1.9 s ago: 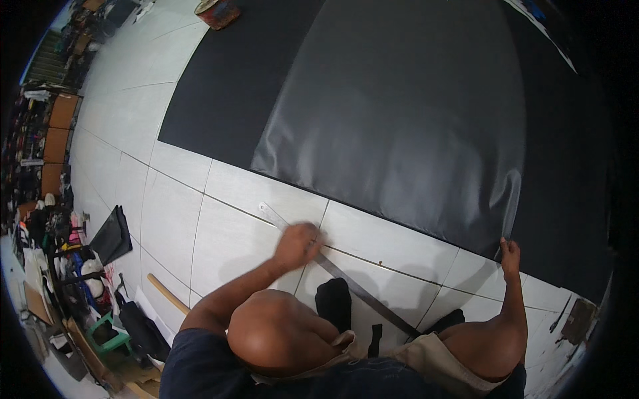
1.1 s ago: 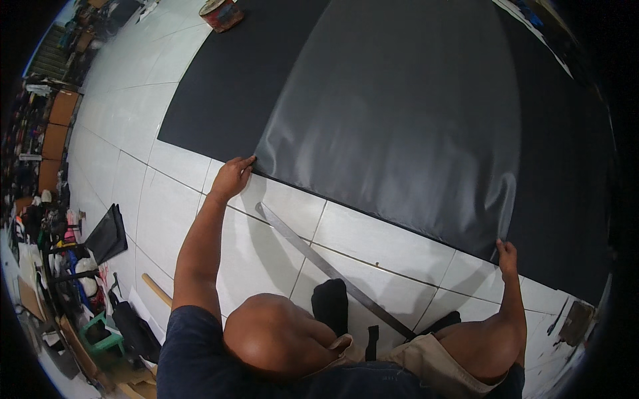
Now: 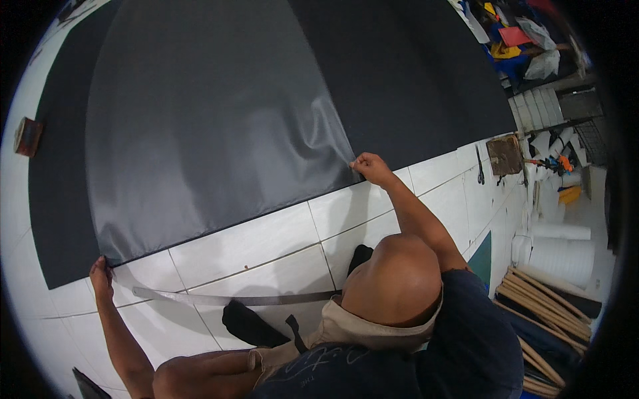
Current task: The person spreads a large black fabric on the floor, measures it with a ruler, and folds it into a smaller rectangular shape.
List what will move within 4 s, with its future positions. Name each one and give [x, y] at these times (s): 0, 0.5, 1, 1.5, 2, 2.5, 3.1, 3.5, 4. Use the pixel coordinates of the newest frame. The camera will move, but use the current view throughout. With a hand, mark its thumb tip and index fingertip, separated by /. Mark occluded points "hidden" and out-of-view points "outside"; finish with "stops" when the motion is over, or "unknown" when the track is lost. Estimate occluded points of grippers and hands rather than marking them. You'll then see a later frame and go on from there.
large dark gray glossy folded fabric: [200, 115] [219, 117] [213, 114] [213, 115] [215, 120] [200, 64] [257, 6] [396, 6] [464, 74]
left hand: [101, 257]/[104, 258] [102, 254]/[103, 256] [92, 252]/[95, 250] [95, 253]/[96, 256] [92, 252]/[94, 254] [82, 255]/[85, 254] unknown
right hand: [351, 165]/[358, 167] [351, 167]/[358, 172] [344, 161]/[351, 166] [348, 160]/[355, 165] [345, 165]/[354, 163] [348, 172]/[345, 163] [329, 180]/[332, 173] [332, 172]/[328, 169] [341, 165]/[338, 183]

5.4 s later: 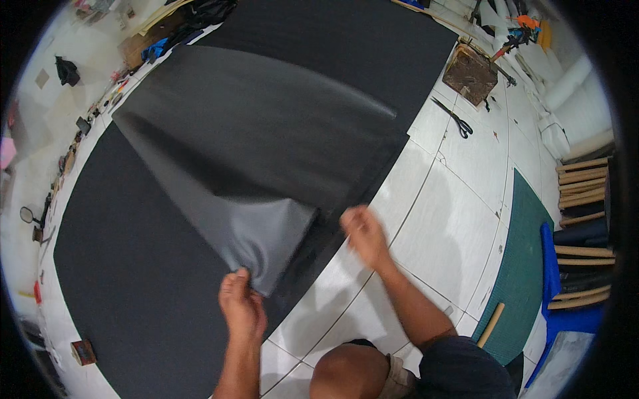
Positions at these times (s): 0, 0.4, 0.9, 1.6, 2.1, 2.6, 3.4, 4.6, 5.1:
large dark gray glossy folded fabric: [260, 145] [216, 143] [164, 219] [148, 248] [160, 244] [166, 244] [178, 255] [188, 269] [162, 295]
left hand: [242, 272]/[241, 278] [137, 298]/[144, 302] [160, 366]/[159, 372] [187, 379]/[186, 384] [185, 380]/[184, 385] [185, 377]/[185, 383] [182, 379]/[185, 382] [178, 380]/[182, 378] [182, 381]/[179, 378]
right hand: [345, 215]/[348, 220] [393, 92]/[386, 106] [299, 241]/[304, 248] [289, 217]/[301, 207] [316, 225]/[328, 224] [338, 228]/[348, 229] [327, 223]/[337, 219] [333, 223]/[337, 216] [315, 276]/[294, 262]

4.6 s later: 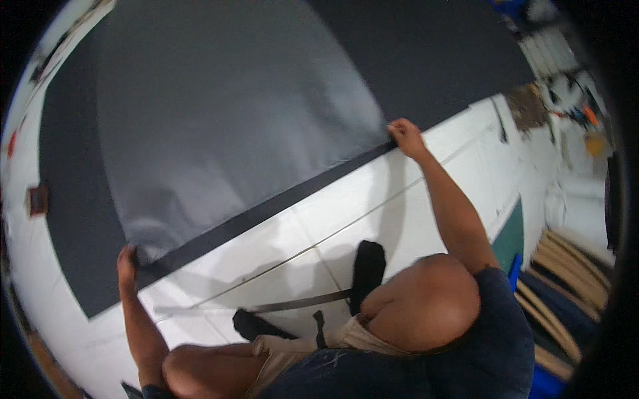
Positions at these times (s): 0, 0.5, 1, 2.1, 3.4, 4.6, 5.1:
large dark gray glossy folded fabric: [225, 100] [177, 116] [174, 130] [161, 131] [159, 160] [192, 116] [227, 99]
left hand: [130, 247]/[135, 247] [136, 248]/[134, 243] [145, 266]/[143, 253] [139, 257]/[140, 254] [146, 256]/[142, 245] [164, 255]/[162, 239] [156, 254]/[162, 229]
right hand: [388, 128]/[390, 125] [356, 163]/[346, 139] [351, 162]/[341, 142] [221, 201]/[207, 183] [158, 245]/[161, 238] [345, 136]/[346, 125] [384, 150]/[372, 136]

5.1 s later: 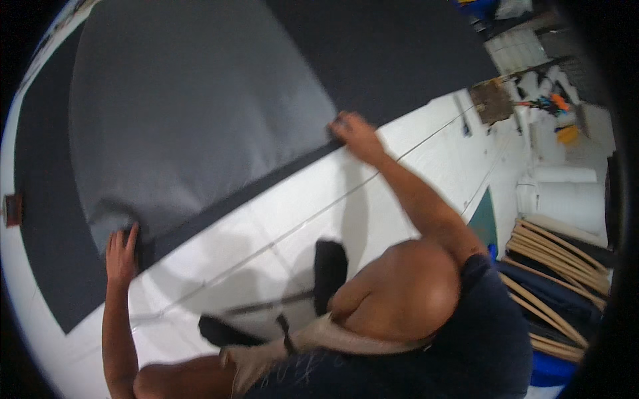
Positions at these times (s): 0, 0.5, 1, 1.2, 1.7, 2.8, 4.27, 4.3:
left hand: [126, 255]/[131, 229] [135, 250]/[137, 227] [133, 235]/[134, 233] [135, 233]/[134, 234] [135, 232]/[134, 236] [134, 230]/[132, 239] stops
right hand: [344, 138]/[330, 124] [337, 141]/[323, 124] [326, 118]/[325, 117] [328, 122]/[326, 119] [327, 129]/[330, 125] [326, 117]/[330, 121] [320, 138]/[328, 123] [320, 138]/[328, 123]

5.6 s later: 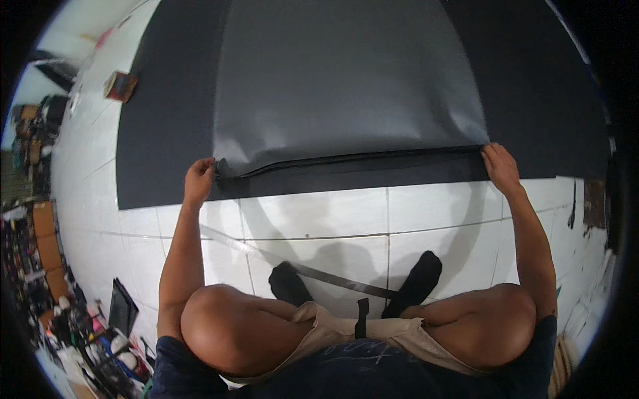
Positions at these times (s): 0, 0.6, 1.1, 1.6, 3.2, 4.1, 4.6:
large dark gray glossy folded fabric: [344, 65] [325, 57] [320, 60] [322, 59] [321, 28] [339, 21] [342, 21]
left hand: [218, 168]/[218, 158] [217, 180]/[217, 165] [214, 164]/[215, 161] [218, 177]/[215, 164] [222, 169]/[220, 169] stops
right hand: [486, 156]/[487, 151] [486, 150]/[487, 146] [484, 150]/[484, 145] [484, 156]/[484, 152] [421, 232]/[424, 228] [416, 247]/[421, 240] [418, 252]/[422, 246]

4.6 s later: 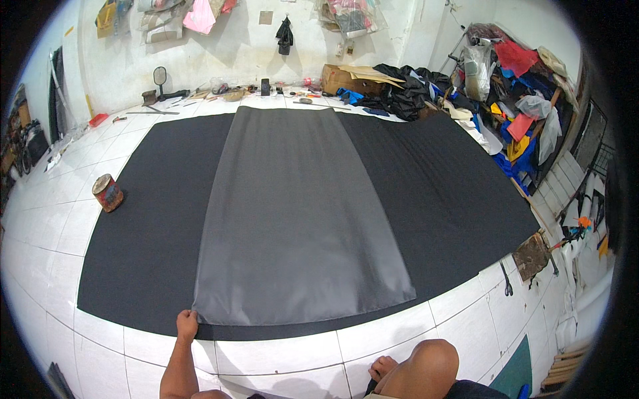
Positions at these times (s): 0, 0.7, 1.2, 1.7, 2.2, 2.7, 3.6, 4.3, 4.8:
large dark gray glossy folded fabric: [297, 206] [301, 209] [304, 221] [320, 230] [339, 222] [338, 199] [246, 214] [263, 216] [286, 205]
left hand: [193, 313]/[194, 316] [193, 311]/[193, 313] [185, 308]/[188, 314] [169, 294]/[172, 299] [148, 219]/[158, 224] [132, 181]/[134, 195] [109, 288]/[108, 293] [100, 265]/[100, 273] [95, 126]/[97, 130]
right hand: [368, 373]/[370, 369] [373, 379]/[373, 374] [366, 373]/[371, 372] [415, 304]/[417, 300] [400, 310]/[405, 294] [412, 291]/[412, 282] [349, 299]/[351, 297] [357, 313]/[359, 307] [345, 318]/[349, 316]

